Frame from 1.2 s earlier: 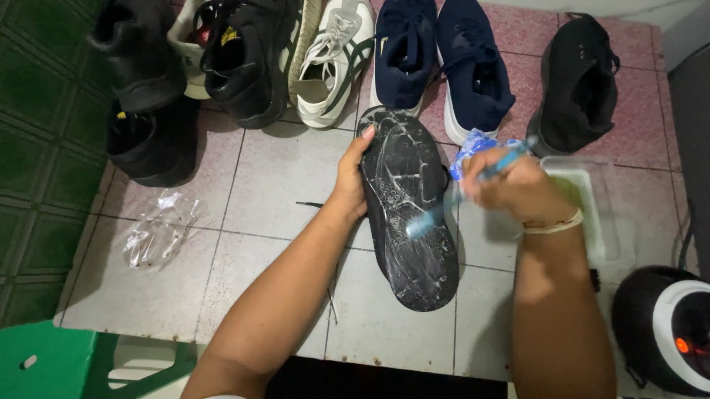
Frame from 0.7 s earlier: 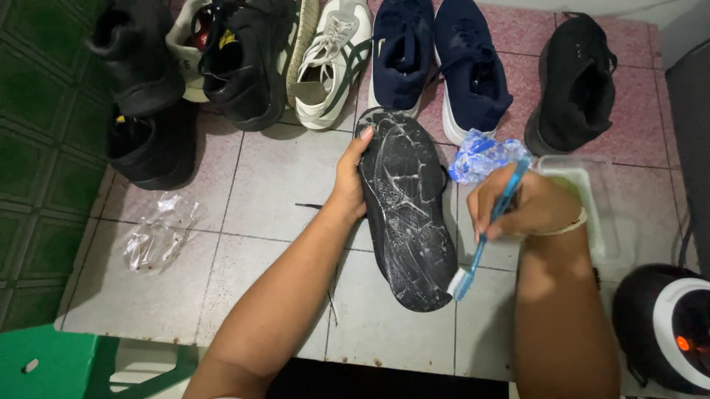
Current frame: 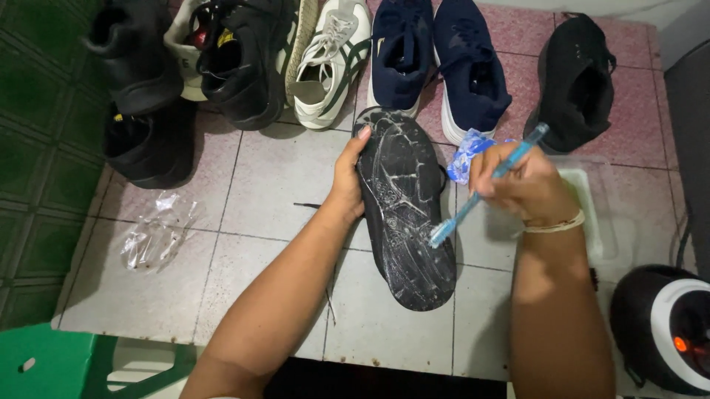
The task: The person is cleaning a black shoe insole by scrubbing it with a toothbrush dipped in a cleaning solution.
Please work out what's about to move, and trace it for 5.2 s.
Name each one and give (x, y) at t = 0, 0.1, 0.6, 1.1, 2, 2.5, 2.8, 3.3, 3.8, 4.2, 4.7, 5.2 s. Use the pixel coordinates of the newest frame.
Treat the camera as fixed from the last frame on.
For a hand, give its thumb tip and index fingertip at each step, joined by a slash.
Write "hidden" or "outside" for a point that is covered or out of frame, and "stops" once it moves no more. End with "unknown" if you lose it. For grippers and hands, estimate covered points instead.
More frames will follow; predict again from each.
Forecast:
black shoe with soapy sole: (405, 208) (405, 207) (404, 207) (404, 207) (405, 207) (405, 208) (404, 218) (409, 225) (395, 220) (384, 212) (385, 212) (391, 220)
blue toothbrush: (488, 184) (492, 212) (487, 176) (491, 156) (494, 143) (469, 150) (456, 159) (473, 152) (523, 211) (482, 188) (469, 209) (469, 209)
blue and white cloth: (470, 155) (470, 155) (470, 155) (470, 155) (470, 155) (470, 155) (470, 155) (470, 155) (470, 155) (470, 155) (512, 143) (553, 181)
left hand: (366, 124)/(392, 131) (369, 123)/(395, 131) (365, 125)/(390, 131) (365, 124)/(389, 130) (364, 122)/(388, 128) (366, 125)/(392, 133) (377, 134)/(399, 140) (378, 138)/(404, 138) (367, 125)/(407, 124) (352, 136)/(371, 130) (358, 134)/(380, 132) (364, 138)/(387, 137)
right hand: (479, 185)/(482, 184) (482, 225)/(483, 217) (481, 178)/(481, 176) (484, 155)/(488, 156) (485, 138)/(487, 139) (461, 144)/(468, 147) (457, 153)/(467, 148) (483, 137)/(481, 140) (508, 139)/(513, 152) (477, 191)/(488, 203) (478, 176)/(497, 144) (552, 162)/(542, 168)

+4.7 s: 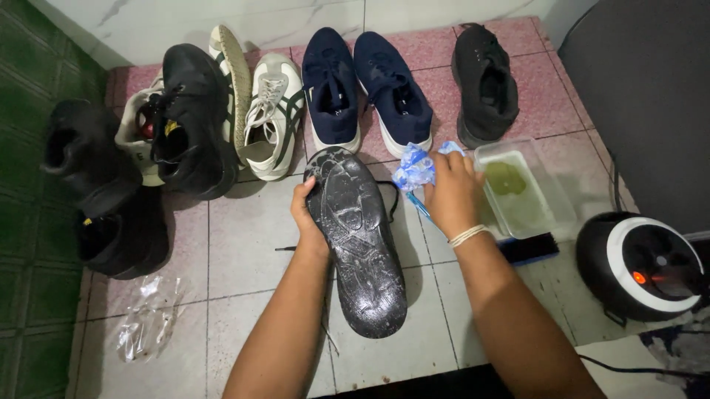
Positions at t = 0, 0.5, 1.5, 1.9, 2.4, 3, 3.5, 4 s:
blue and white cloth: (424, 165) (440, 194) (439, 288) (463, 276) (443, 295) (452, 313) (435, 301) (449, 305)
right hand: (427, 187)/(433, 157) (470, 166)/(465, 172) (443, 340)/(474, 267) (486, 296)/(530, 265) (483, 293)/(488, 296) (482, 321)/(491, 294) (418, 328)/(426, 278) (484, 277)/(473, 265)

